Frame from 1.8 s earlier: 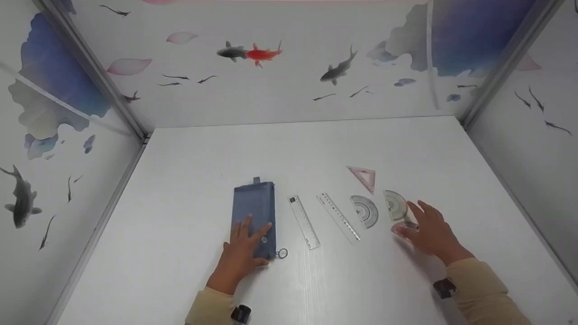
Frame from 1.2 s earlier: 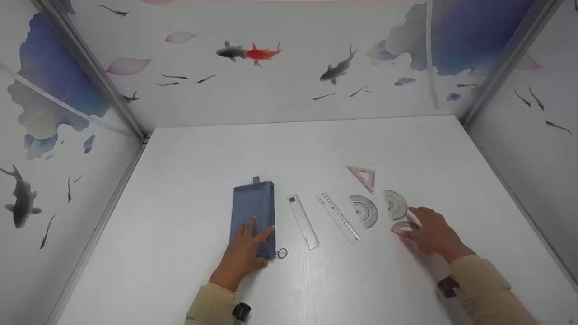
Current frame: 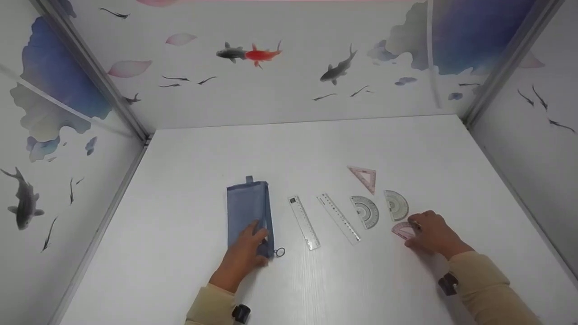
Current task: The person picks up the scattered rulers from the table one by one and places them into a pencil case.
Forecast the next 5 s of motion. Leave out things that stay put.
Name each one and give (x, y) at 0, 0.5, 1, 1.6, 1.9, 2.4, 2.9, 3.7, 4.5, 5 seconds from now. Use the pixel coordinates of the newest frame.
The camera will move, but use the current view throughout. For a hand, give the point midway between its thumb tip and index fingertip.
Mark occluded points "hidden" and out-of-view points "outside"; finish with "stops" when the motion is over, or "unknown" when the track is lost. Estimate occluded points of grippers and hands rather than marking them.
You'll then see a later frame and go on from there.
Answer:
pink transparent protractor: (405, 230) (405, 231) (406, 231) (406, 227) (407, 225) (399, 218) (386, 208) (365, 203) (339, 201) (319, 201)
right hand: (410, 232) (414, 234) (414, 234) (415, 230) (415, 228) (404, 217) (390, 209) (372, 202) (346, 199) (325, 200)

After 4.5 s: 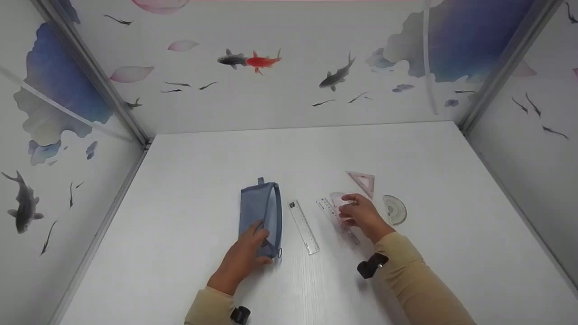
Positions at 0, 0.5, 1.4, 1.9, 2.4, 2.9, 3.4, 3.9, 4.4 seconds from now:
pink transparent protractor: (339, 206) (318, 206) (291, 210) (283, 214) (277, 217) hidden hidden hidden hidden
right hand: (345, 204) (324, 204) (298, 209) (288, 212) (283, 216) (281, 217) (284, 216) (290, 215) (295, 212)

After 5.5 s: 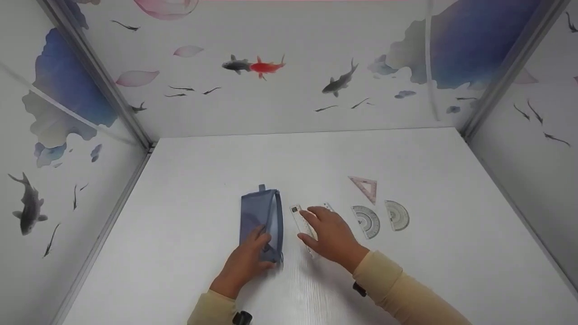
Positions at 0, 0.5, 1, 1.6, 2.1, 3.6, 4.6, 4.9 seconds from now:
right hand: (304, 223) (316, 221) (332, 221) (355, 216) (370, 215) (395, 205) (399, 206) (400, 207)

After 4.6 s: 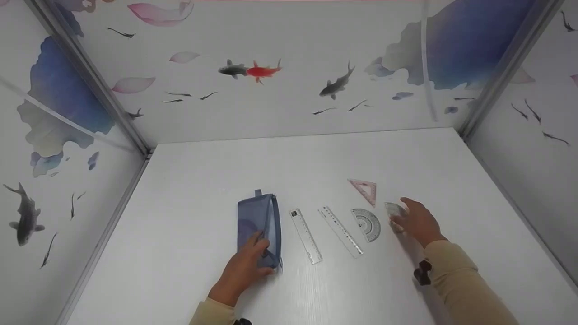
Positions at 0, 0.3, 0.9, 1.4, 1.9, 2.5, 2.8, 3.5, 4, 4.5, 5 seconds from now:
yellowish clear protractor: (396, 215) (396, 215) (396, 214) (395, 214) (396, 215) (395, 214) (393, 213) (395, 214) (393, 215) (389, 213) (383, 210)
right hand: (399, 209) (400, 210) (401, 211) (401, 212) (401, 215) (401, 214) (400, 213) (403, 212) (401, 212) (395, 208) (388, 204)

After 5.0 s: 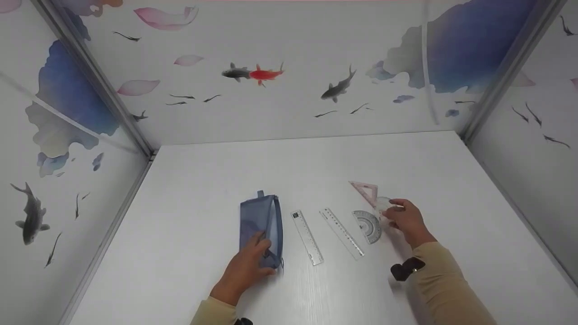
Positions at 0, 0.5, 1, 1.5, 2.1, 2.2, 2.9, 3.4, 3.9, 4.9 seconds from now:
yellowish clear protractor: (384, 212) (375, 212) (365, 212) (353, 212) (335, 214) (331, 214) (311, 218) (299, 221) (292, 225) (280, 229)
right hand: (389, 206) (380, 207) (370, 207) (359, 207) (342, 210) (339, 210) (318, 215) (308, 219) (298, 222) (289, 227)

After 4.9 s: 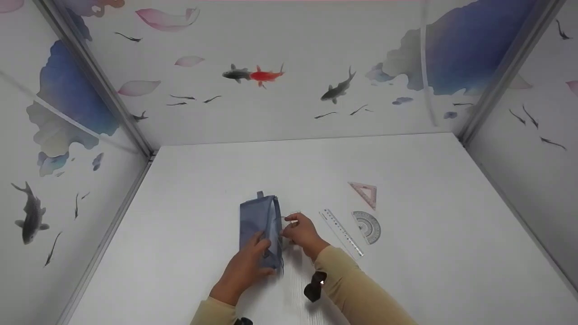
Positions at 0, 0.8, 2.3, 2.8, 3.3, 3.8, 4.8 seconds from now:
right hand: (288, 227) (287, 228) (298, 219) (308, 215) (315, 219) (320, 220) (331, 224)

